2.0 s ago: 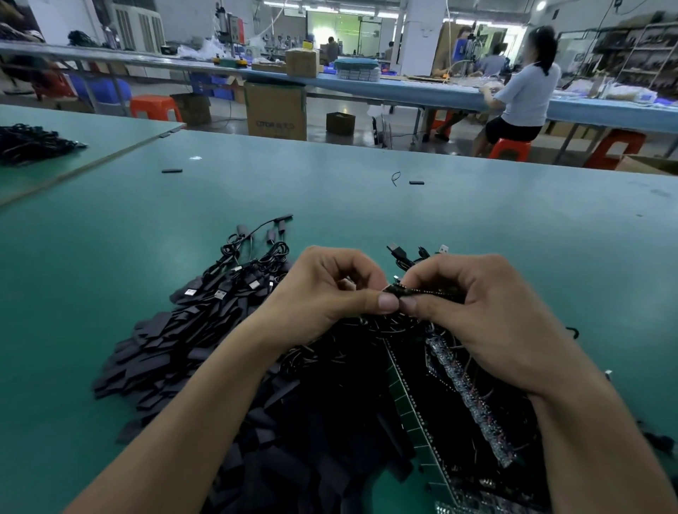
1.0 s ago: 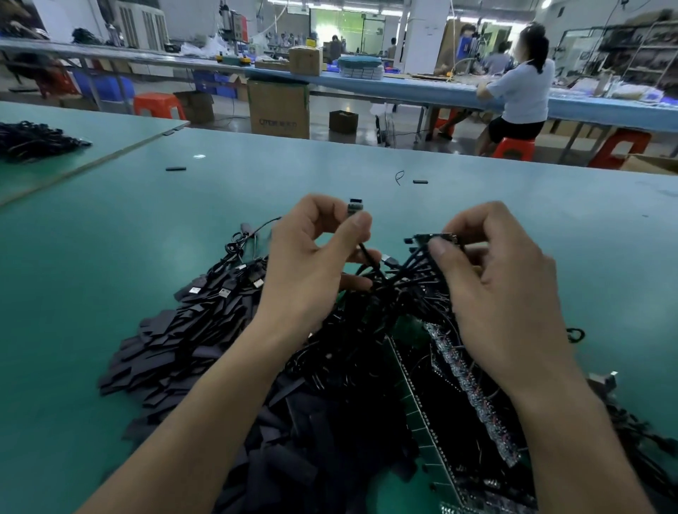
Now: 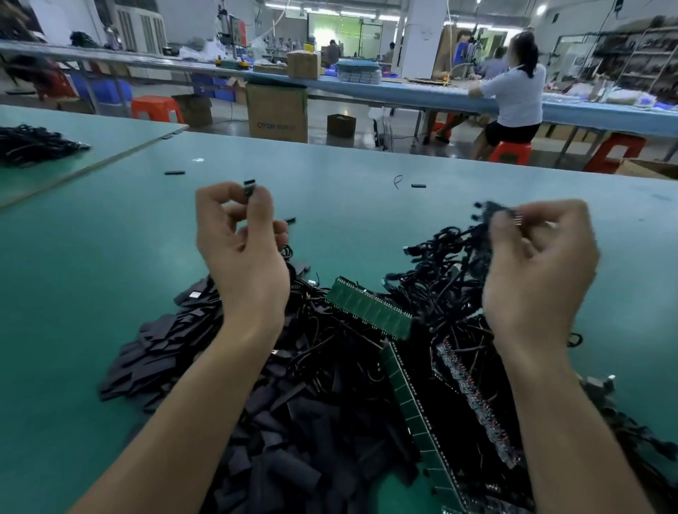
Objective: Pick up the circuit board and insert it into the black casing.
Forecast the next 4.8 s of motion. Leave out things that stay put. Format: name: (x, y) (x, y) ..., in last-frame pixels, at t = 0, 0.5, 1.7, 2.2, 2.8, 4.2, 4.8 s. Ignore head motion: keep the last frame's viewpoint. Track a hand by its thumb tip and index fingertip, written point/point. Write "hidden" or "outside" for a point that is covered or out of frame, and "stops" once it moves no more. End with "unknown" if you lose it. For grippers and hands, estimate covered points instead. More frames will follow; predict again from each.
small circuit board with black cable: (249, 190) (251, 171) (263, 174) (288, 180) (371, 238) (387, 245) (390, 248)
black sleeve casing: hidden hidden hidden hidden (412, 252) (431, 252) (426, 253)
circuit board strip with attached cables: (487, 228) (407, 284) (407, 284) (407, 284) hidden hidden hidden
left hand: (254, 187)/(248, 196) (256, 169)/(262, 170) (257, 179)/(260, 166) (283, 184)/(281, 168) (363, 242)/(364, 234) (378, 249)/(380, 241) (380, 252)/(383, 249)
right hand: (500, 207)/(516, 210) (372, 347)/(362, 330) (225, 383)/(259, 376) (322, 287)/(303, 269) (393, 260)/(403, 235) (403, 258)/(419, 232) (398, 263)/(414, 235)

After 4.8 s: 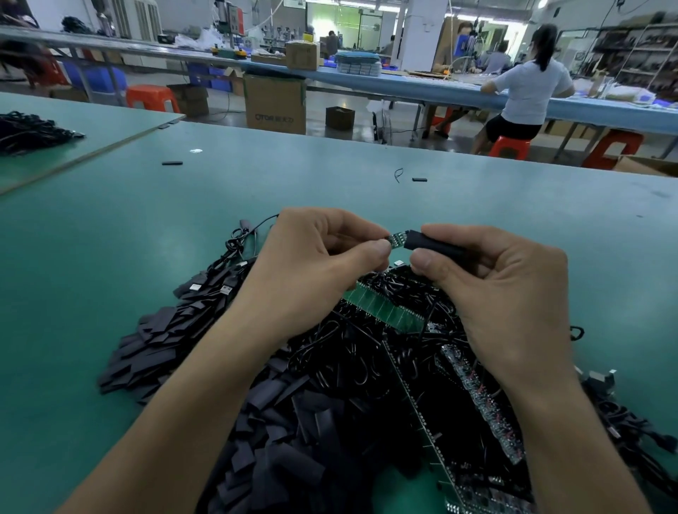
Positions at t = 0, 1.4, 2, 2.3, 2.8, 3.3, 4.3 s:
small circuit board with black cable: (397, 241) (395, 256) (402, 259) (405, 256) (410, 250) stops
black sleeve casing: (435, 246) (433, 259) (435, 262) (437, 261) (444, 257) (442, 257) (428, 237)
left hand: (387, 244)/(391, 241) (384, 257)/(378, 275) (393, 243)/(374, 272) (393, 233)/(375, 269) (400, 247)/(382, 252) (391, 252)/(395, 270) (395, 258)/(399, 276)
right hand: (406, 256)/(424, 227) (409, 266)/(414, 246) (409, 268)/(414, 247) (413, 265)/(417, 248) (422, 263)/(428, 245) (424, 261)/(425, 239) (431, 235)/(448, 212)

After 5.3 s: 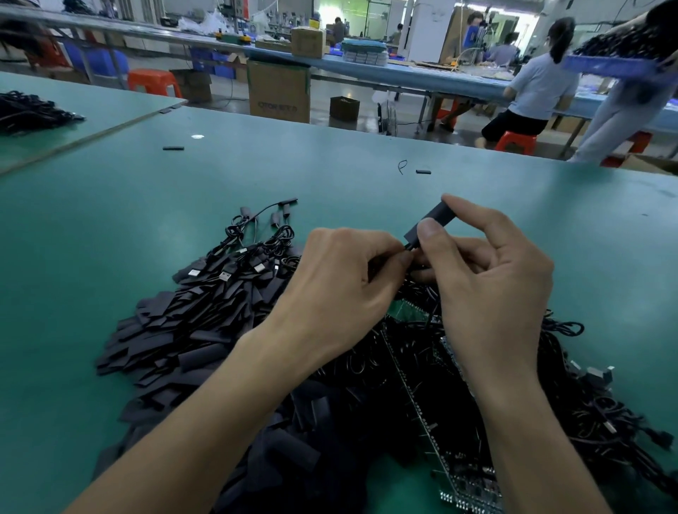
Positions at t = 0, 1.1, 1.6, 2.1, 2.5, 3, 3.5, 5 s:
small circuit board with black cable: (415, 238) (285, 210) hidden hidden hidden hidden hidden hidden
black sleeve casing: (429, 224) (285, 204) hidden hidden hidden hidden hidden hidden
small circuit board with black cable: hidden hidden hidden (404, 260) (406, 260) (338, 212) (315, 155) (252, 108)
circuit board strip with attached cables: hidden hidden (421, 256) (430, 269) (432, 268) (470, 251) (451, 256) (447, 274)
left hand: (401, 250)/(403, 270) (295, 215)/(281, 198) (358, 213)/(355, 218) (413, 268)/(402, 265) (417, 270)/(407, 268) (340, 187)/(349, 201) (300, 91)/(308, 113) (249, 114)/(244, 106)
right hand: (427, 219)/(443, 189) (439, 244)/(436, 217) (417, 261)/(418, 268) (409, 265)/(406, 267) (412, 266)/(406, 276) (473, 246)/(482, 254) (440, 253)/(433, 239) (292, 296)/(283, 289)

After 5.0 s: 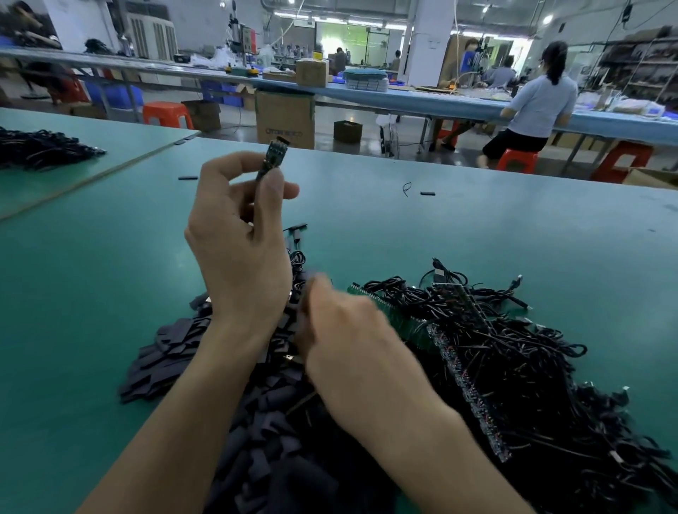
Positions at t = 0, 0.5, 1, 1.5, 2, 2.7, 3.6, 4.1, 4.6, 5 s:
small circuit board with black cable: (274, 156) (390, 242) (405, 252) (409, 255) (412, 253) (409, 249) (410, 270) (408, 282) (412, 277) (412, 277)
black sleeve casing: hidden (438, 256) (450, 262) (452, 261) (449, 254) (453, 259) (446, 272) (437, 285) (440, 282) (438, 279)
left hand: (272, 161)/(268, 155) (379, 246)/(390, 238) (390, 258)/(393, 248) (400, 258)/(406, 256) (403, 262)/(405, 254) (398, 257)/(401, 250) (405, 275)/(412, 272) (408, 283)/(388, 279) (398, 274)/(394, 290) (396, 279)/(397, 290)
right hand: (309, 324)/(302, 318) (419, 263)/(428, 236) (428, 259)/(435, 243) (432, 260)/(438, 234) (443, 254)/(448, 232) (438, 263)/(441, 238) (421, 281)/(426, 255) (415, 291)/(414, 267) (421, 287)/(422, 267) (423, 282)/(420, 253)

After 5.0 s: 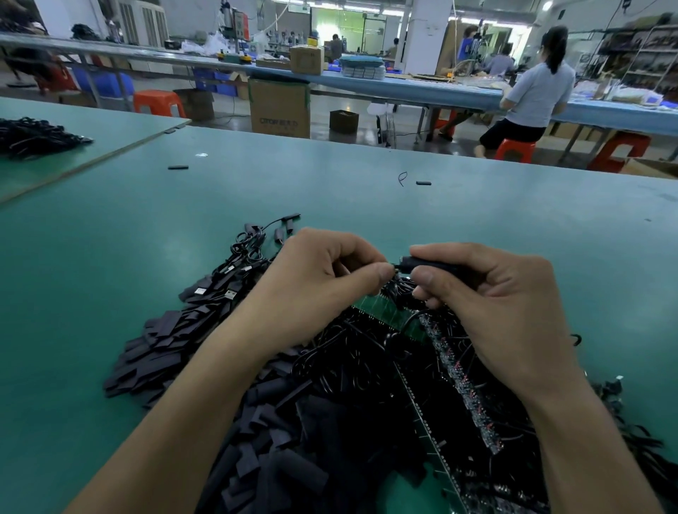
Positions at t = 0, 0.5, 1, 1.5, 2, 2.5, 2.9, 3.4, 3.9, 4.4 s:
small circuit board with black cable: (404, 266) (409, 261) (414, 242) (418, 239) (455, 235) (275, 195) hidden hidden hidden hidden
black sleeve casing: (430, 268) (427, 249) (425, 227) (428, 225) (471, 222) (276, 189) hidden hidden hidden hidden
small circuit board with black cable: hidden hidden hidden hidden hidden hidden hidden (420, 274) (407, 283) (261, 190)
circuit board strip with attached cables: hidden hidden hidden hidden hidden hidden (446, 271) (448, 284) (436, 300) (463, 270)
left hand: (387, 268)/(388, 280) (398, 272)/(398, 288) (408, 257)/(413, 274) (417, 258)/(417, 275) (411, 311)/(400, 314) (275, 237)/(268, 231) (350, 226)/(352, 220) (426, 281)/(416, 273) (411, 287)/(410, 293) (245, 137)/(250, 149)
right hand: (414, 271)/(411, 241) (417, 254)/(442, 209) (408, 245)/(438, 195) (415, 237)/(438, 187) (456, 230)/(489, 193) (420, 292)/(399, 266) (436, 281)/(443, 275) (411, 283)/(426, 283) (407, 308)/(406, 306) (461, 272)/(470, 278)

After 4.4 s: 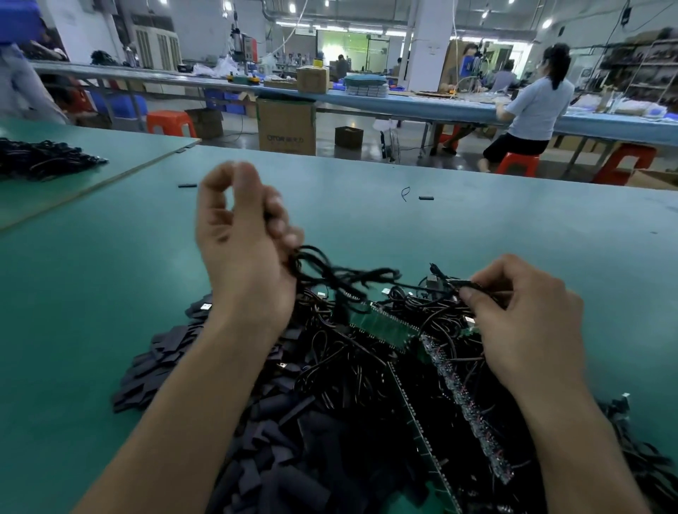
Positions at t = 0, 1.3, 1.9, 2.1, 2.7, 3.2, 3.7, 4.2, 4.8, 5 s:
small circuit board with black cable: (265, 212) (256, 187) (290, 191) (326, 206) (378, 250) (388, 259) (402, 275) (404, 272) (401, 293) (402, 301)
black sleeve casing: hidden hidden hidden (346, 282) (447, 277) (445, 277) (451, 281) (452, 283) (438, 300) (435, 305)
left hand: (250, 164)/(254, 175) (245, 191)/(258, 178) (282, 192)/(281, 202) (313, 206)/(315, 215) (371, 253)/(368, 244) (374, 262)/(386, 243) (384, 269)/(399, 265) (383, 267)/(393, 270) (389, 286)/(398, 290) (395, 287)/(391, 275)
right hand: (460, 288)/(467, 295) (288, 331)/(281, 322) (319, 306)/(306, 282) (340, 279)/(326, 269) (414, 272)/(423, 256) (412, 276)/(425, 256) (416, 282)/(428, 259) (423, 282)/(429, 259) (405, 310)/(407, 277) (400, 311)/(400, 286)

